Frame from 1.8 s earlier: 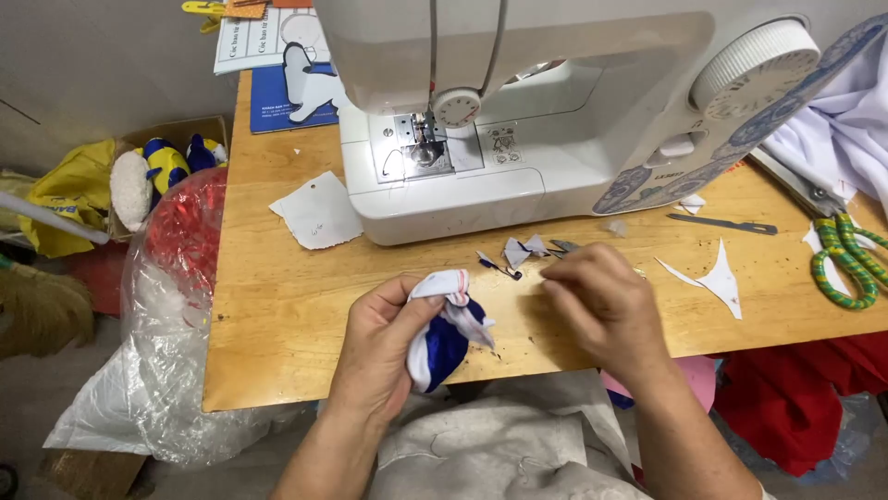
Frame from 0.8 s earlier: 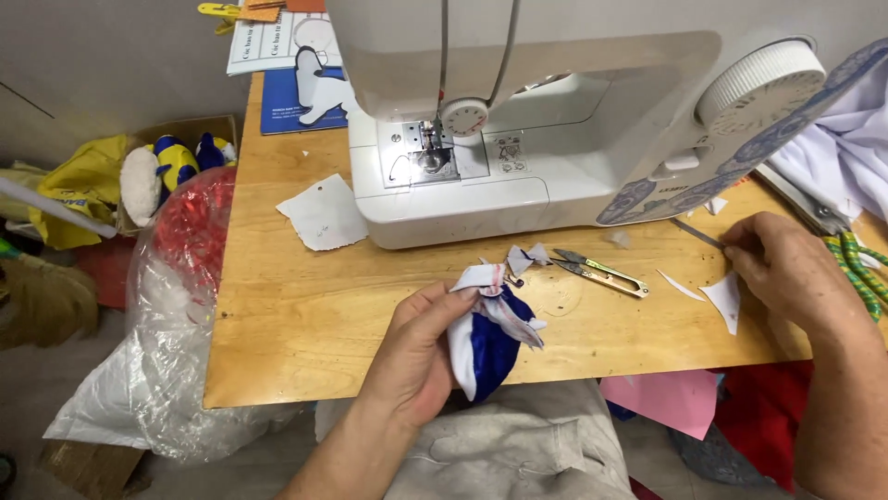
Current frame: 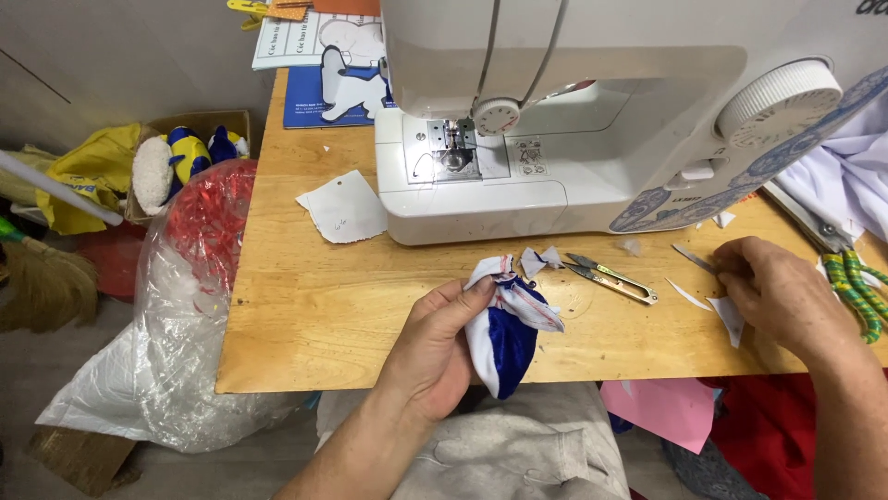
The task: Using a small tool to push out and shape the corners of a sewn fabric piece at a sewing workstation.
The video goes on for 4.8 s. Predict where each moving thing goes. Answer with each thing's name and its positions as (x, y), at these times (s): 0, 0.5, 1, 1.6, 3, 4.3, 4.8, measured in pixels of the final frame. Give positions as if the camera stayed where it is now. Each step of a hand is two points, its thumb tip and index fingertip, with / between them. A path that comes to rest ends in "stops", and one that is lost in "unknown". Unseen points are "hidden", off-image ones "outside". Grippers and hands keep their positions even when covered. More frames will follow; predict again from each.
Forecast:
blue and white sewn fabric piece: (505, 326) (510, 316) (523, 315) (513, 308) (513, 321) (524, 333) (526, 322)
thin flat metal tool: (708, 267) (723, 249) (591, 302) (562, 307) hidden hidden hidden
left hand: (491, 285)/(503, 274) (494, 285)/(508, 263) (526, 305)/(534, 296) (520, 315)/(523, 307) (526, 354)/(519, 327) (531, 323)/(513, 303) (514, 324)/(519, 299)
right hand: (731, 279)/(720, 263) (738, 270)/(737, 254) (601, 330)/(584, 319) (569, 336)/(554, 317) (543, 336)/(533, 296) (547, 348)/(545, 312) (546, 336)/(541, 292)

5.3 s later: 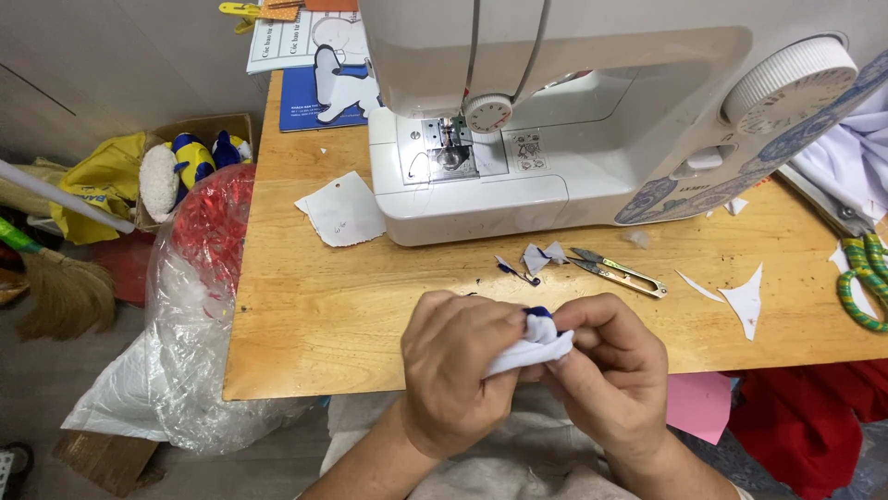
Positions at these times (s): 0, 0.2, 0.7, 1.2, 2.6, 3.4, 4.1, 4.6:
blue and white sewn fabric piece: (533, 343) (524, 344) (535, 340) (524, 363) (543, 305) (517, 305) (537, 332) (542, 346)
thin flat metal tool: hidden hidden hidden hidden hidden (533, 300) (557, 305) (633, 338)
left hand: (545, 348)/(521, 324) (525, 342)/(516, 311) (527, 343)/(528, 332) (520, 310)/(513, 315) (525, 319)/(532, 292) (509, 284)/(500, 278) (516, 296)/(521, 292) (527, 308)/(528, 293)
right hand: (560, 355)/(554, 329) (552, 346)/(549, 328) (567, 349)/(572, 317) (567, 334)/(561, 317) (555, 318)/(557, 300) (540, 317)/(537, 253) (578, 318)/(590, 305) (585, 327)/(590, 320)

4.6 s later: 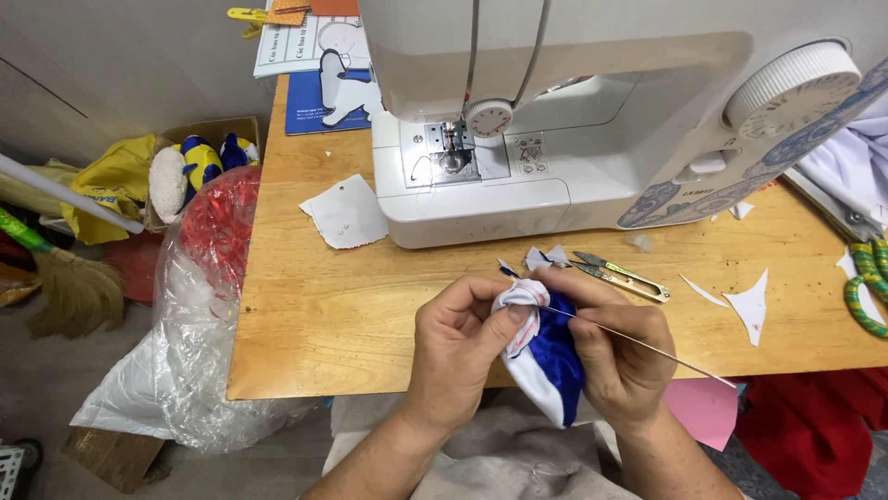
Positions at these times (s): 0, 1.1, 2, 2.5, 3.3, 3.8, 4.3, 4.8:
blue and white sewn fabric piece: (540, 347) (548, 350) (498, 292) (504, 301) (509, 327) (514, 321) (505, 320) (488, 318)
thin flat metal tool: (631, 340) (625, 369) hidden hidden hidden hidden hidden hidden
left hand: (526, 310)/(527, 294) (532, 307)/(528, 288) (496, 294)/(509, 295) (496, 313)/(492, 313) (492, 309)/(496, 300) (492, 304)/(500, 299) (481, 314)/(489, 302) (467, 305)/(475, 299)
right hand: (583, 329)/(589, 322) (583, 345)/(569, 325) (508, 311)/(500, 311) (518, 320)/(529, 302) (521, 310)/(521, 310) (527, 301)/(524, 311) (518, 317)/(529, 321) (503, 311)/(503, 315)

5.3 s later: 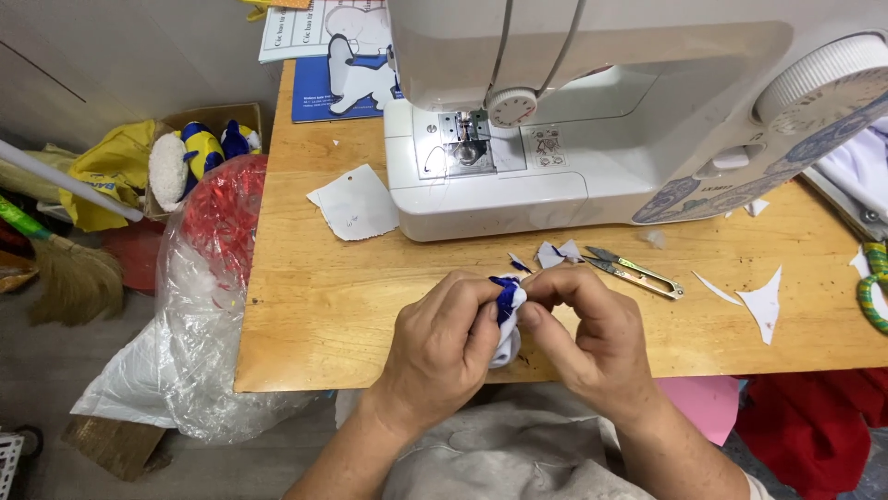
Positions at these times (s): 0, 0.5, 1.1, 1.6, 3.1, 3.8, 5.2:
blue and white sewn fabric piece: (506, 317) (509, 313) (507, 312) (509, 308) (478, 292) (515, 292) (515, 285)
left hand: (494, 301)/(499, 293) (484, 304)/(491, 303) (485, 300)/(492, 299) (490, 297)/(492, 298) (526, 326)/(458, 274) (509, 319)/(510, 322) (495, 279)/(498, 258)
right hand: (527, 308)/(530, 295) (528, 295)/(530, 300) (528, 301)/(526, 299) (539, 294)/(530, 301) (519, 303)/(505, 290) (540, 319)/(532, 326) (546, 329)/(524, 290)

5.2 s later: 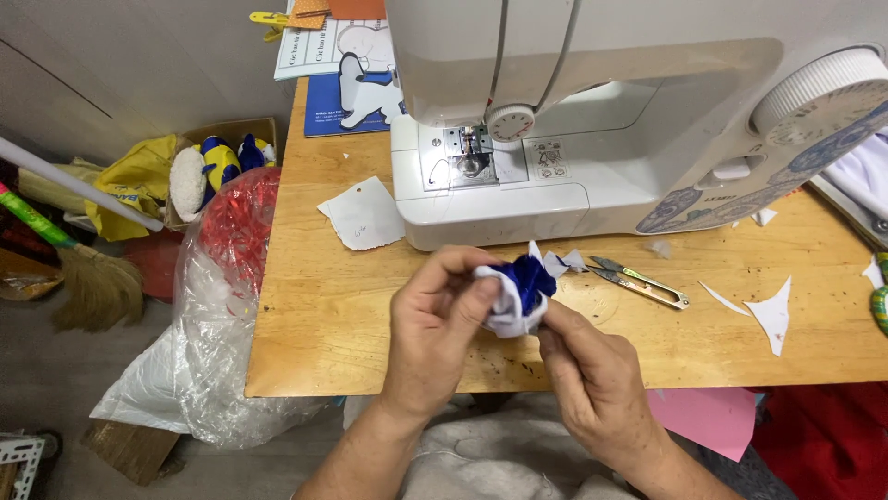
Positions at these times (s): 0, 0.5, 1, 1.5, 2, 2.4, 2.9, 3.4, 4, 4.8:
blue and white sewn fabric piece: (516, 293) (530, 296) (537, 320) (537, 348) (545, 335) (543, 351) (537, 339) (544, 337) (541, 329) (542, 326)
left hand: (495, 287)/(499, 267) (493, 281)/(501, 271) (523, 315)/(523, 290) (537, 318)/(528, 300) (535, 319)/(530, 302) (533, 321)/(511, 319) (520, 324)/(525, 309) (535, 321)/(501, 280) (529, 309)/(513, 307) (525, 311)/(520, 311)
right hand: (548, 338)/(526, 299) (564, 315)/(541, 312) (555, 338)/(534, 298) (543, 339)/(542, 328) (550, 343)/(537, 324) (544, 345)/(546, 338) (548, 350)/(534, 314) (552, 342)/(553, 328) (548, 337)/(541, 329) (554, 337)/(557, 326)

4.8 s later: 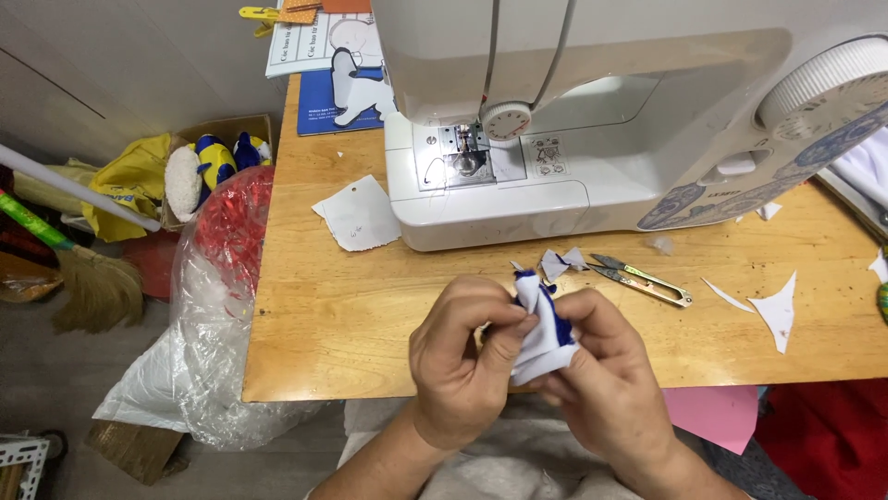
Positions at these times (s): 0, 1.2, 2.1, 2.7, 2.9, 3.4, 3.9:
blue and white sewn fabric piece: (540, 331) (531, 331) (537, 329) (520, 325) (538, 337) (518, 319) (518, 322)
left hand: (522, 317)/(516, 317) (512, 307)/(499, 303) (529, 304)/(514, 307) (498, 280)/(494, 291) (528, 299)/(509, 311) (473, 273)/(476, 272) (490, 284)/(481, 273)
right hand: (553, 340)/(556, 329) (546, 337)/(535, 320) (544, 331)/(543, 328) (542, 340)/(530, 294) (548, 336)/(541, 318) (561, 329)/(535, 291) (565, 333)/(547, 303)

